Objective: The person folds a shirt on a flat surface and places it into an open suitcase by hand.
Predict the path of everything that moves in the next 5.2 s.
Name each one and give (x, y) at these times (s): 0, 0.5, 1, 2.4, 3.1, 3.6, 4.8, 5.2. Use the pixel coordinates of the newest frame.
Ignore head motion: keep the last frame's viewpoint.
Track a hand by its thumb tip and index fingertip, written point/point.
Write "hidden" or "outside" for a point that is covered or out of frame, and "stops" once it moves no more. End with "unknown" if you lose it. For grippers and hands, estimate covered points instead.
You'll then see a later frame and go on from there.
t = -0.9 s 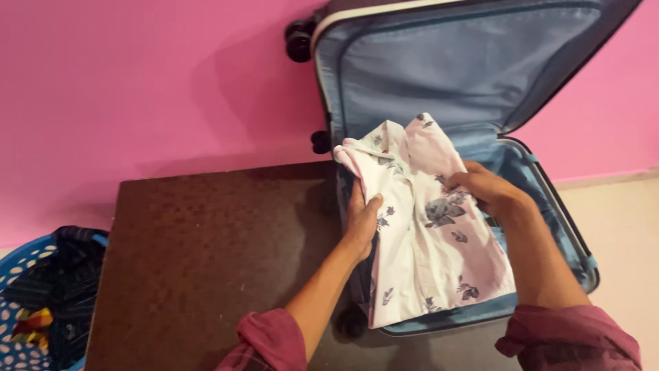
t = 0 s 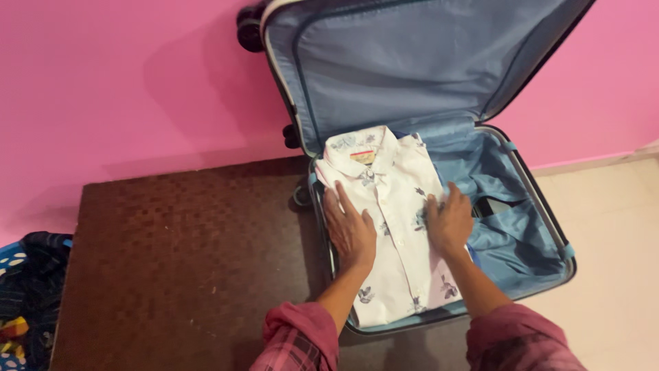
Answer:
white floral shirt: (393, 227) (389, 224) (394, 223) (404, 217) (389, 224) (390, 225) (390, 233) (390, 235)
left hand: (367, 212)/(336, 183) (381, 219)/(356, 193) (413, 235)/(397, 202) (429, 255)/(421, 218) (387, 180)/(363, 143) (384, 182)/(360, 143) (362, 176)/(355, 152) (370, 184)/(358, 156)
right hand: (430, 199)/(451, 185) (416, 205)/(426, 195) (414, 209)/(423, 195) (430, 231)/(442, 208) (391, 168)/(403, 146) (390, 160)/(399, 133) (396, 166)/(396, 155) (390, 177)/(399, 159)

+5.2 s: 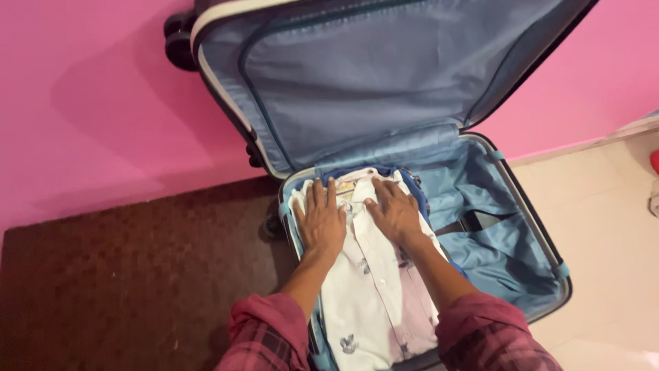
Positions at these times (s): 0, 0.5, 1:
left hand: (346, 211)/(331, 180) (357, 234)/(327, 210) (356, 236)/(326, 210)
right hand: (368, 201)/(377, 179) (384, 217)/(395, 196) (382, 220)/(393, 198)

